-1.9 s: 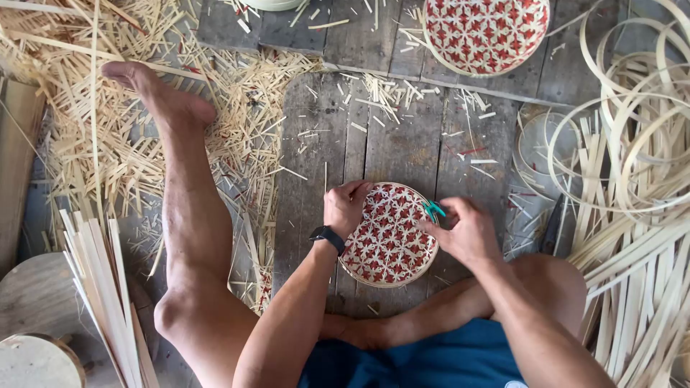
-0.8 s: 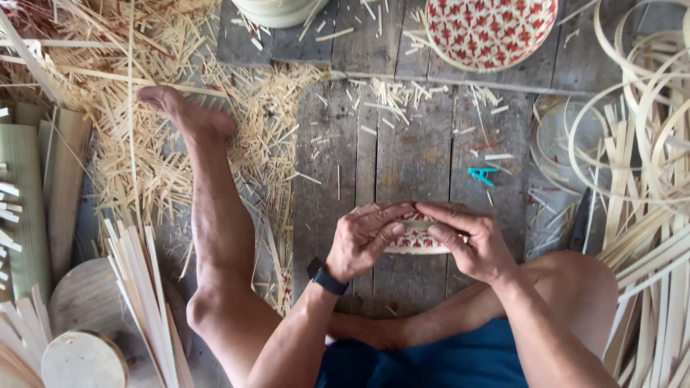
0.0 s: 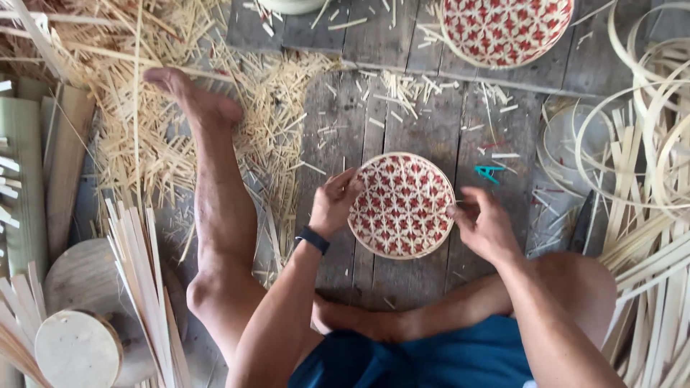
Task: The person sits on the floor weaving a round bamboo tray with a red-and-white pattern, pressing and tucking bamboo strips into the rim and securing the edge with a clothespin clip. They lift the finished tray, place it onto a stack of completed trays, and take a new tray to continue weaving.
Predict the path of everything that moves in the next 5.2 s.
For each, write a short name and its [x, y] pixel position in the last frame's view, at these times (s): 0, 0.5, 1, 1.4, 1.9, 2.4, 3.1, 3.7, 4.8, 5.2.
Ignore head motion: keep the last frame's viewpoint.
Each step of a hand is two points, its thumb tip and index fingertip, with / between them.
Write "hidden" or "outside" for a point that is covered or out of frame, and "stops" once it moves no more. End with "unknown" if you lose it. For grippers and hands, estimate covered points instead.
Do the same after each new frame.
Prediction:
round red-and-white woven bamboo tray: [401, 206] [402, 203] [401, 203] [404, 194] [404, 183] [409, 178] [405, 183] [408, 208] [414, 185] [411, 187]
left hand: [359, 185]/[352, 168] [350, 202]/[343, 197] [395, 269]/[396, 243] [395, 247]/[398, 242] [391, 241]/[392, 231] [405, 219]/[399, 214] [361, 186]/[352, 180] [362, 188]/[355, 178] [413, 238]/[411, 233] [427, 243]/[418, 241]
right hand: [451, 210]/[465, 189] [452, 205]/[452, 198] [443, 233]/[438, 218] [430, 243]/[426, 237] [422, 238]/[425, 231] [424, 226]/[432, 220] [413, 162]/[428, 135] [394, 162]/[409, 157] [461, 216]/[469, 210] [460, 215]/[467, 216]

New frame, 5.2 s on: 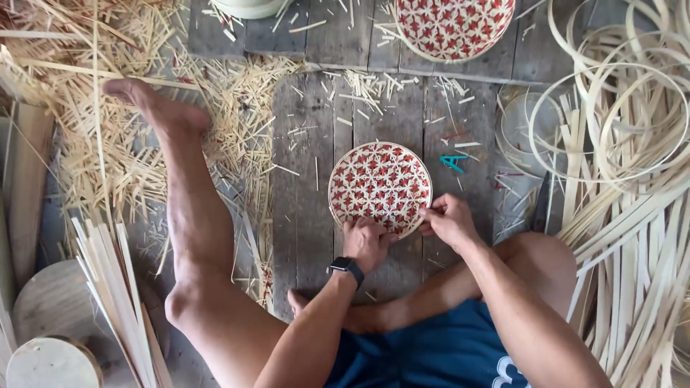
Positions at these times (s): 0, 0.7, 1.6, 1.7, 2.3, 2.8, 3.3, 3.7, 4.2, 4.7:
round red-and-white woven bamboo tray: [379, 191] [395, 221] hidden hidden outside outside hidden hidden hidden hidden
round red-and-white woven bamboo tray: [453, 20] [453, 20] [453, 20] [453, 20] [371, 161] [385, 212] [423, 195] [423, 195] [423, 195] [403, 202]
thin bamboo hoop: hidden hidden hidden hidden [585, 131] [581, 148] [492, 122] [430, 219] [415, 210] [402, 207]
left hand: [394, 237]/[387, 236] [391, 220]/[389, 188] [369, 271]/[326, 215] [371, 272]/[328, 216] [334, 222]/[315, 202] [347, 226]/[333, 203] [399, 203]/[376, 182] [389, 169]/[392, 153] [377, 169]/[376, 163] [372, 168]/[375, 160]
right hand: [423, 209]/[430, 210] [408, 216]/[403, 191] [583, 175]/[580, 170] [513, 131]/[512, 129] [420, 171]/[424, 160] [660, 176]/[683, 163] [533, 182]/[529, 176] [488, 184]/[497, 160] [474, 184]/[474, 178] [468, 196]/[470, 192]

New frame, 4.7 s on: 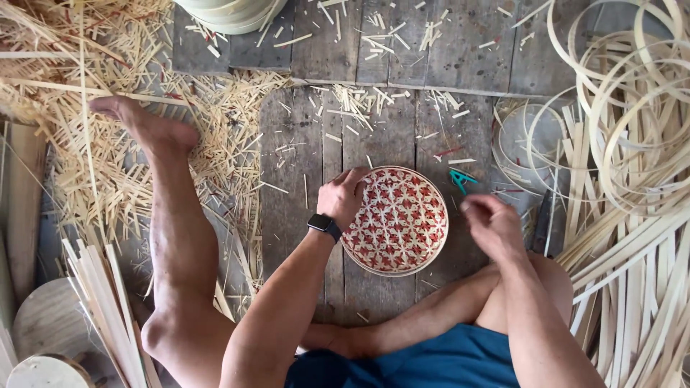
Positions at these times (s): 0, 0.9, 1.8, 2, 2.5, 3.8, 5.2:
round red-and-white woven bamboo tray: [394, 220] [387, 202] [386, 214] [387, 217] [386, 227] [373, 232] [389, 230]
teal clothespin: [461, 180] [451, 188] [446, 196] [443, 194] [454, 199] [380, 174] [403, 178]
thin bamboo hoop: [394, 221] [389, 206] [389, 219] [389, 220] [388, 228] [377, 231] [390, 230]
left hand: [362, 181]/[364, 173] [365, 169]/[371, 160] [354, 183]/[351, 162] [351, 180]/[352, 168] [359, 180]/[361, 175] [371, 210]/[362, 187] [351, 275]/[360, 268]
right hand: [463, 211]/[465, 204] [433, 189]/[438, 182] [431, 188]/[429, 183] [428, 188]/[430, 182] [440, 205]/[450, 187] [395, 259]/[396, 234] [399, 286]/[410, 275]

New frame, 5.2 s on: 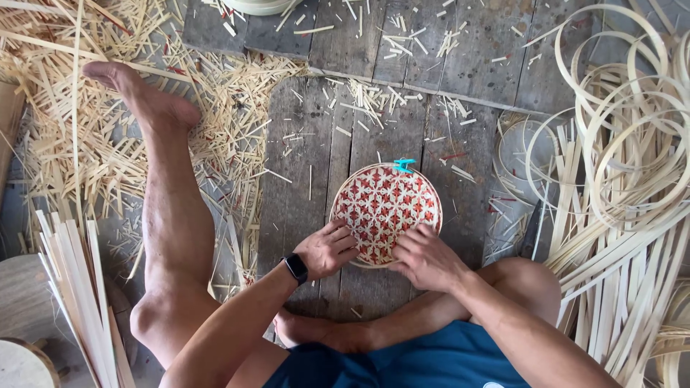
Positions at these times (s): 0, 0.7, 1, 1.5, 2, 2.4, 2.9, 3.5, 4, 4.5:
round red-and-white woven bamboo tray: [386, 214] [385, 206] [385, 203] [379, 202] [377, 201] [379, 200] [381, 195] [381, 213] [378, 227] [383, 210]
teal clothespin: [403, 165] [400, 156] [399, 152] [362, 154] [359, 152] [341, 164] [341, 162] [340, 178] [334, 195] [338, 180]
thin bamboo hoop: [386, 216] [385, 206] [385, 203] [379, 202] [377, 201] [379, 200] [381, 195] [381, 213] [378, 227] [383, 210]
left hand: [345, 257]/[355, 250] [362, 253]/[355, 245] [361, 253]/[356, 241] [357, 250]/[356, 240] [356, 252]/[354, 241] [364, 252]/[359, 239] [371, 247]/[363, 237] [372, 262]/[358, 254] [374, 276]/[361, 267] [377, 261]/[369, 254]
right hand: [392, 269]/[403, 260] [401, 251]/[399, 248] [393, 265]/[387, 252] [398, 257]/[395, 250] [388, 252]/[394, 240] [400, 233]/[401, 228] [378, 147]/[380, 152] [408, 171]/[417, 172] [423, 205]/[432, 210] [402, 260]/[406, 250]

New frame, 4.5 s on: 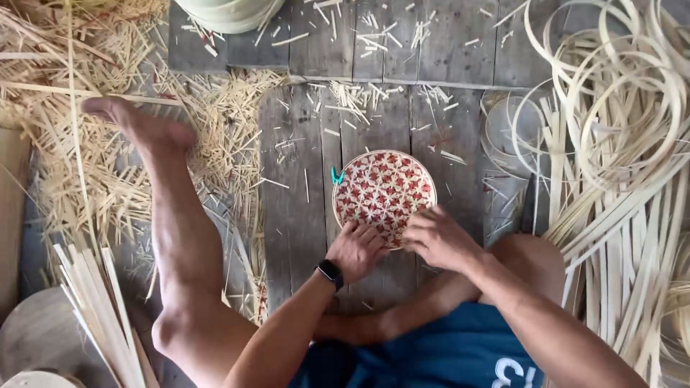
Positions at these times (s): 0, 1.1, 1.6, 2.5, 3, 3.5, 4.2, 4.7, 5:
round red-and-white woven bamboo tray: [384, 200] [387, 190] [381, 184] [384, 185] [381, 195] [378, 192] [376, 171] stops
teal clothespin: [337, 177] [334, 179] [325, 186] [328, 187] [327, 205] [322, 201] [327, 199] [326, 200] [326, 206]
thin bamboo hoop: [384, 200] [387, 190] [381, 184] [384, 185] [381, 195] [378, 192] [376, 171] stops
left hand: [385, 251]/[376, 245] [365, 243]/[366, 232] [369, 237]/[363, 231] [373, 243]/[372, 224] [374, 244]/[365, 235] [369, 239]/[359, 231] [374, 227]/[371, 217] [360, 226]/[369, 214] [366, 227]/[368, 218]
right hand: [408, 246]/[411, 236] [427, 228]/[416, 231] [408, 227]/[398, 228] [413, 235]/[407, 235] [348, 170]/[348, 149] [350, 149]/[351, 147] [381, 223]/[378, 206] [369, 205]/[363, 191] [331, 195]/[330, 197]

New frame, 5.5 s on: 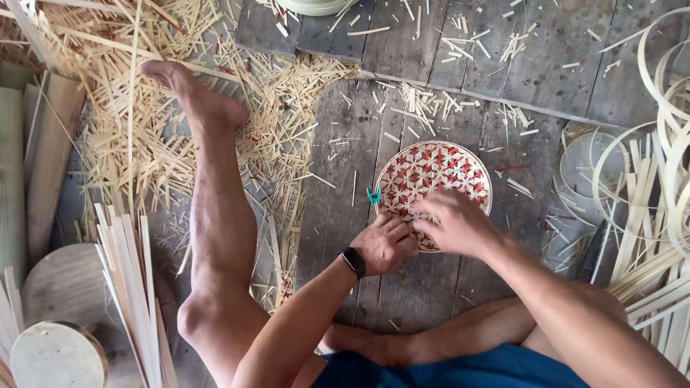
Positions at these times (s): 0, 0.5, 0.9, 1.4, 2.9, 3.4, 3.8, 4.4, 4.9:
round red-and-white woven bamboo tray: [433, 196] [432, 191] [428, 184] [428, 187] [434, 210] [429, 199] [430, 205] [430, 222] [420, 218]
teal clothespin: [374, 196] [371, 191] [367, 186] [365, 190] [373, 202] [369, 195] [373, 199] [387, 185] [389, 175]
thin bamboo hoop: [433, 196] [432, 191] [428, 184] [428, 187] [434, 210] [429, 199] [430, 205] [430, 222] [420, 218]
left hand: [411, 252]/[412, 244] [398, 242]/[406, 233] [395, 234]/[405, 225] [396, 230]/[403, 224] [379, 226]/[360, 215] [379, 217]/[377, 220] [422, 267]/[425, 247] [392, 268]/[415, 262] [370, 219]/[370, 213]
right hand: [418, 222]/[415, 210] [425, 242]/[421, 237] [431, 235]/[422, 226] [418, 237]/[423, 233] [438, 266]/[439, 260] [425, 260]/[426, 256] [475, 238]/[481, 231] [465, 254]/[480, 248] [474, 222]/[483, 206]

